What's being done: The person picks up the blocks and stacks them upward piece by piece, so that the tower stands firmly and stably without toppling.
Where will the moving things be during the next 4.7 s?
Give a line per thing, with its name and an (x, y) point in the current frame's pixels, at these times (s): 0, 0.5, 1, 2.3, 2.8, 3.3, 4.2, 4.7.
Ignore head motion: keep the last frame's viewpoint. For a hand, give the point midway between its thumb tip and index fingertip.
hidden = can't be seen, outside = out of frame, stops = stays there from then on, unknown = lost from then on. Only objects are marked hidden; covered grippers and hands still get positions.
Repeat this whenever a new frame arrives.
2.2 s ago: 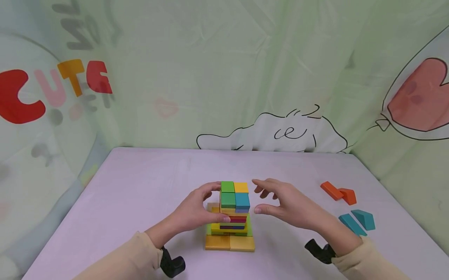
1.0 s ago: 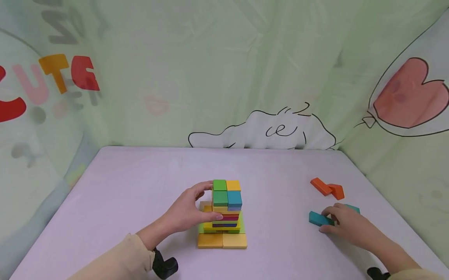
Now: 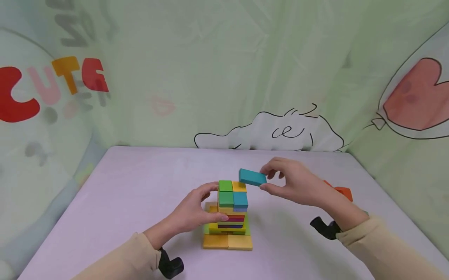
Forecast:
teal rectangular block: (253, 177) (232, 182) stops
orange rectangular block: (328, 184) (328, 184) (328, 184) (328, 184) (310, 196) (296, 206) (270, 188) (234, 196)
right hand: (273, 184) (252, 185) (253, 187) (326, 171) unknown

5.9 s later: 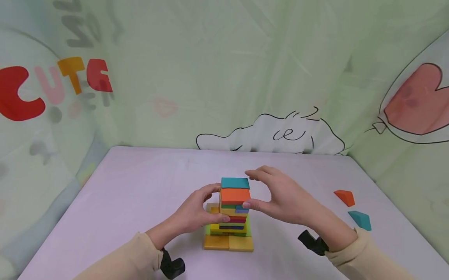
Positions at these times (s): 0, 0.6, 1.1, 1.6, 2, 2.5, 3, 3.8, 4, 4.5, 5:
left hand: (239, 200) (239, 200) (238, 200) (238, 200) (237, 198) (243, 199) (244, 199) (239, 188) (240, 190) (238, 191) (234, 208)
right hand: (254, 190) (252, 192) (269, 179) (265, 191) (263, 192) (261, 192) (261, 192) (254, 189) (254, 189) (257, 186) (263, 184)

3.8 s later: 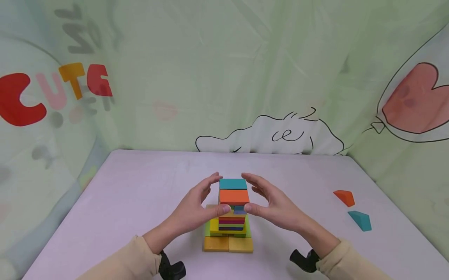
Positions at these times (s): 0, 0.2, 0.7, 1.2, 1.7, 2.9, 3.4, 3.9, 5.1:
left hand: (237, 189) (238, 191) (236, 191) (233, 209) (232, 218) (231, 219) (233, 213) (241, 191) (242, 192)
right hand: (252, 189) (251, 190) (255, 186) (261, 185) (266, 187) unknown

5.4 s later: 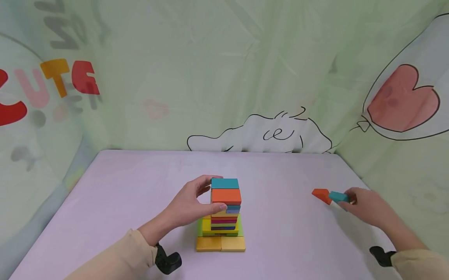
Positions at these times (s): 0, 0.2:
teal triangular block: (321, 195) (300, 179)

